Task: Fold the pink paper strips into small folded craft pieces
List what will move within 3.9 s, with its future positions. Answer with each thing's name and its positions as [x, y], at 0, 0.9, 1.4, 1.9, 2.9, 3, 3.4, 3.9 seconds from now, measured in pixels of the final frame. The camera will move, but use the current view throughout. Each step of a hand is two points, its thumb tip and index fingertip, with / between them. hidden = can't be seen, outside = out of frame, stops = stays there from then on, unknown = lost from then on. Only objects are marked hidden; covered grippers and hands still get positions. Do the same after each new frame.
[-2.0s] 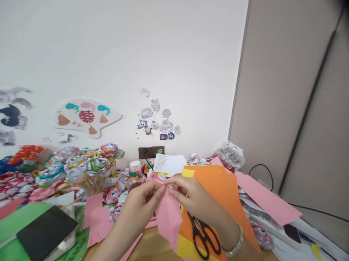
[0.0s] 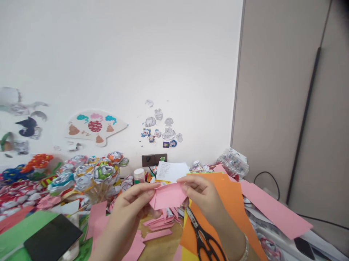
pink paper strip with folded corners: [168, 196] [169, 201] [171, 205] [171, 209] [168, 214] [169, 214] [172, 222] [160, 190]
left hand: [156, 191]/[158, 188] [168, 197]/[169, 200] [170, 197]/[170, 203] [171, 199]/[171, 206] [162, 203]/[168, 190] [162, 204]/[169, 193] [170, 214]/[165, 229] [170, 193]/[169, 201]
right hand: [180, 186]/[176, 185] [176, 194]/[173, 198] [175, 194]/[175, 201] [171, 199]/[174, 208] [181, 196]/[173, 189] [181, 194]/[174, 187] [176, 200]/[169, 188] [170, 199]/[169, 191]

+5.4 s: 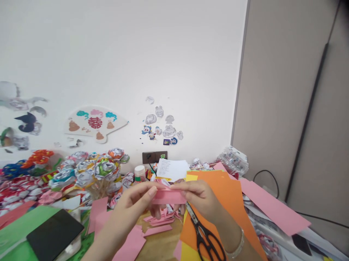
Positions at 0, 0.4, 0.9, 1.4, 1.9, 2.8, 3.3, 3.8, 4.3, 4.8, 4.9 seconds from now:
pink paper strip with folded corners: [168, 196] [166, 196] [168, 197] [169, 199] [170, 201] [170, 197] [170, 202] [173, 202] [171, 201] [169, 196] [168, 195]
left hand: [160, 189]/[166, 188] [164, 193]/[169, 188] [167, 193]/[173, 194] [166, 194]/[169, 201] [165, 195]/[170, 187] [168, 194]/[171, 199] [171, 197]/[172, 206] [169, 197]/[167, 209] [166, 195]/[168, 202] [162, 195]/[165, 196] [163, 195]/[164, 199]
right hand: [181, 193]/[168, 189] [178, 195]/[166, 186] [174, 193]/[171, 198] [175, 196]/[172, 201] [176, 197]/[174, 203] [174, 195]/[171, 202] [171, 198]/[172, 208] [179, 198]/[178, 207] [179, 200]/[173, 193] [177, 195]/[169, 194] [175, 197]/[168, 195]

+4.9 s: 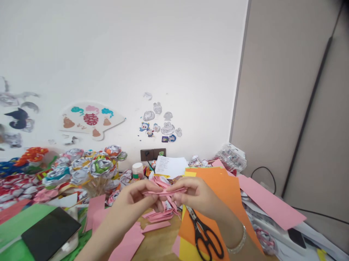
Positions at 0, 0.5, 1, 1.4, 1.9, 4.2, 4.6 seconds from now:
pink paper strip with folded corners: [166, 193] [165, 191] [159, 195] [157, 194] [154, 191] [156, 221] [156, 221]
rectangular pink paper strip: [129, 244] [129, 244] [129, 244] [129, 244] [129, 244] [122, 239] [137, 210]
left hand: [161, 193]/[162, 196] [160, 191]/[156, 180] [153, 185]/[150, 190] [148, 180]/[147, 180] [148, 180]/[142, 201] [121, 220]/[129, 219] [144, 194]/[137, 206]
right hand: [173, 195]/[165, 193] [171, 196]/[167, 189] [162, 204]/[166, 215] [163, 203]/[165, 213] [163, 202]/[167, 220] [176, 226]/[181, 219] [169, 208]/[169, 210]

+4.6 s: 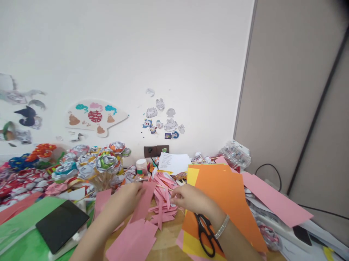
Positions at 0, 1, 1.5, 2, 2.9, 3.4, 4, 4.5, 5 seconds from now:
rectangular pink paper strip: [142, 204] [175, 199] [175, 199] [176, 201] [179, 193] [181, 190] [183, 184] [183, 185] [182, 180]
left hand: [148, 189]/[141, 200] [182, 202]/[184, 191] [185, 197]/[183, 199] [184, 192]/[176, 206] [185, 202]/[174, 208] [184, 204]/[182, 205] [183, 197]/[177, 209] [184, 195]/[177, 209] [182, 190]/[176, 205]
right hand: [172, 202]/[173, 204] [170, 186]/[173, 183] [177, 181]/[180, 184] [178, 180]/[183, 185] [184, 173]/[188, 179] [189, 168]/[192, 176] [193, 165]/[195, 172] [193, 166]/[195, 173] [180, 190]/[175, 192]

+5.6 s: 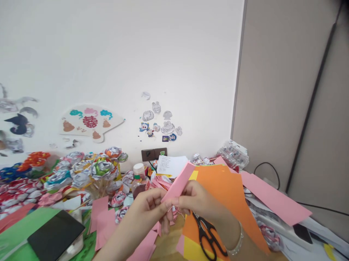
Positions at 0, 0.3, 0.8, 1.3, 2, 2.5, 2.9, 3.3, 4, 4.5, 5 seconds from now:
rectangular pink paper strip: [178, 186] [176, 188] [175, 191] [174, 200] [169, 209] [169, 211] [167, 202] [167, 195] [167, 193] [167, 201] [167, 208]
left hand: [180, 201]/[176, 212] [178, 209]/[175, 218] [180, 216]/[170, 224] [186, 218]/[180, 230] [181, 193]/[175, 219] [174, 193]/[179, 202] [178, 191]/[178, 196] [166, 188]/[171, 189] [163, 191]/[165, 200] [170, 188]/[169, 206] [173, 192]/[171, 207]
right hand: [171, 201]/[169, 215] [170, 203]/[170, 220] [177, 185]/[183, 206] [181, 176]/[189, 194] [179, 180]/[186, 198] [179, 181]/[185, 200] [177, 180]/[175, 188] [176, 179]/[171, 187] [169, 186]/[167, 189] [179, 181]/[165, 186] [173, 187]/[169, 186]

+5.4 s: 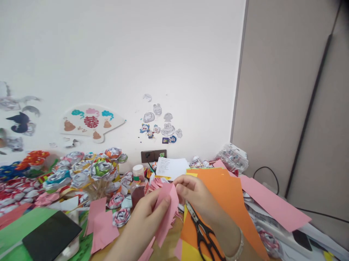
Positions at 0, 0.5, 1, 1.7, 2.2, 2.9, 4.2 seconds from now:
rectangular pink paper strip: [166, 212] [168, 215] [167, 217] [166, 218] [165, 217] [164, 217] [163, 221]
left hand: [173, 197]/[169, 210] [172, 197]/[164, 214] [173, 197]/[168, 211] [173, 196]/[167, 211] [170, 195]/[165, 209] [171, 194]/[167, 207] [170, 195]/[161, 211]
right hand: [175, 186]/[173, 191] [175, 189]/[176, 193] [173, 188]/[176, 192] [173, 186]/[172, 194] [174, 191]/[177, 199] [175, 192]/[182, 204] [173, 196]/[185, 209]

